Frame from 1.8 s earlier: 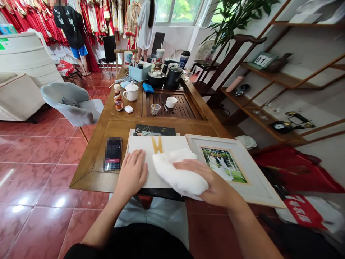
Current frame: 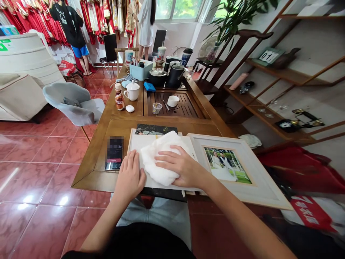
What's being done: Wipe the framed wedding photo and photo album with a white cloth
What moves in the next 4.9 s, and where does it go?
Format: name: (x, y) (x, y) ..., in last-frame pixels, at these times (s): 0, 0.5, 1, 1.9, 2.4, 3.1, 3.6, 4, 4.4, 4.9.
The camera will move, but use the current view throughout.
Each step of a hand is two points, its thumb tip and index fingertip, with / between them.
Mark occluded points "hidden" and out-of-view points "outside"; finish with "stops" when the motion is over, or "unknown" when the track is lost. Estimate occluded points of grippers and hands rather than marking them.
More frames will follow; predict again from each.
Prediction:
white cloth: (164, 158) (169, 168) (185, 186) (186, 166) (186, 154) (187, 166) (184, 149) (185, 158) (185, 161) (183, 146)
left hand: (141, 169)/(140, 154) (141, 168)/(140, 153) (140, 168)/(140, 153) (140, 168)/(146, 157) (150, 163)/(152, 151) stops
right hand: (166, 176)/(155, 167) (169, 190)/(157, 179) (188, 201)/(173, 187) (184, 180)/(174, 168) (180, 169)/(172, 157) (184, 184)/(173, 167) (176, 164)/(170, 150) (179, 176)/(170, 161) (181, 178)/(172, 162) (174, 161)/(169, 147)

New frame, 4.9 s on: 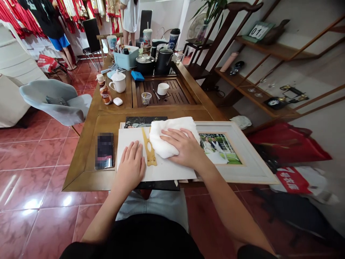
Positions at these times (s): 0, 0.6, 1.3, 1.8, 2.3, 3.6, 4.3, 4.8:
white cloth: (172, 137) (173, 136) (174, 148) (166, 152) (169, 146) (178, 160) (185, 166) (193, 158)
left hand: (142, 158)/(143, 146) (142, 158)/(142, 145) (142, 158)/(142, 146) (142, 159)/(142, 146) (142, 158)/(142, 146) (142, 158)/(142, 145) (142, 158)/(142, 145) (118, 165)/(131, 154)
right hand: (165, 152)/(159, 139) (165, 153)/(159, 140) (172, 165)/(161, 151) (165, 168)/(152, 156) (168, 166)/(157, 155) (177, 181)/(163, 171) (181, 187)/(169, 175) unknown

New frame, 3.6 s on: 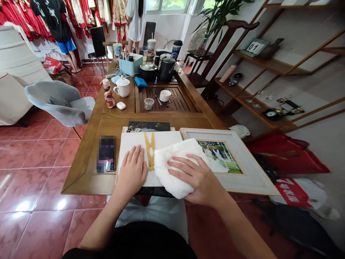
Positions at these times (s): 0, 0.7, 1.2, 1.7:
white cloth: (181, 166) (187, 173) (196, 166) (204, 158)
left hand: (144, 162)/(144, 150) (144, 162)/(144, 150) (120, 169)/(133, 158) (115, 169)/(130, 159)
right hand: (179, 188)/(165, 177) (183, 194)/(171, 181) unknown

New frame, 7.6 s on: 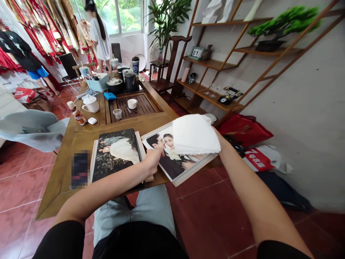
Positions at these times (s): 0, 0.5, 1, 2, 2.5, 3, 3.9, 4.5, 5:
white cloth: hidden hidden hidden (124, 161) (131, 173) (130, 161) (131, 162) (131, 161) (132, 170)

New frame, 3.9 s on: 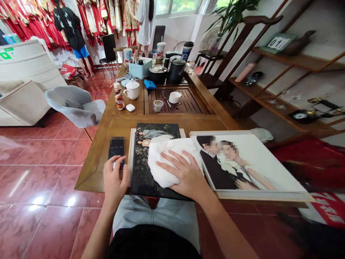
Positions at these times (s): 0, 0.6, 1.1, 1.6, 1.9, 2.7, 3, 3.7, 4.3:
white cloth: (174, 161) (173, 161) (175, 171) (174, 168) stops
left hand: (125, 166)/(127, 158) (134, 165)/(137, 153) (141, 162)/(142, 149) (141, 163)/(143, 150) (141, 163)/(143, 151) (115, 157)/(112, 149) (115, 156)/(113, 148) (121, 161)/(121, 152) (144, 162)/(144, 148)
right hand: (165, 178)/(156, 164) (167, 177)/(156, 163) (172, 189)/(157, 174) (169, 185)/(156, 171) (169, 184)/(156, 171) (171, 185)/(157, 171) (169, 185)/(156, 171) (171, 185)/(157, 171) (169, 185)/(156, 171)

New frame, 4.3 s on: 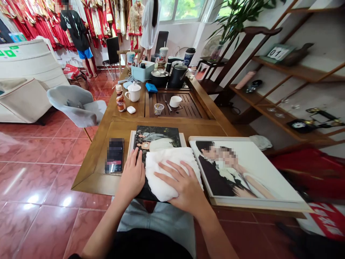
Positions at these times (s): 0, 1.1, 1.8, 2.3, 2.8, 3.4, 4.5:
white cloth: (171, 172) (172, 169) (172, 162) (175, 166) (173, 165) (173, 164) (171, 166)
right hand: (166, 189)/(154, 174) (169, 188)/(156, 173) (167, 179)/(157, 164) (173, 185)/(160, 169) (169, 184)/(157, 167) (171, 181)/(157, 166) (167, 183)/(154, 167)

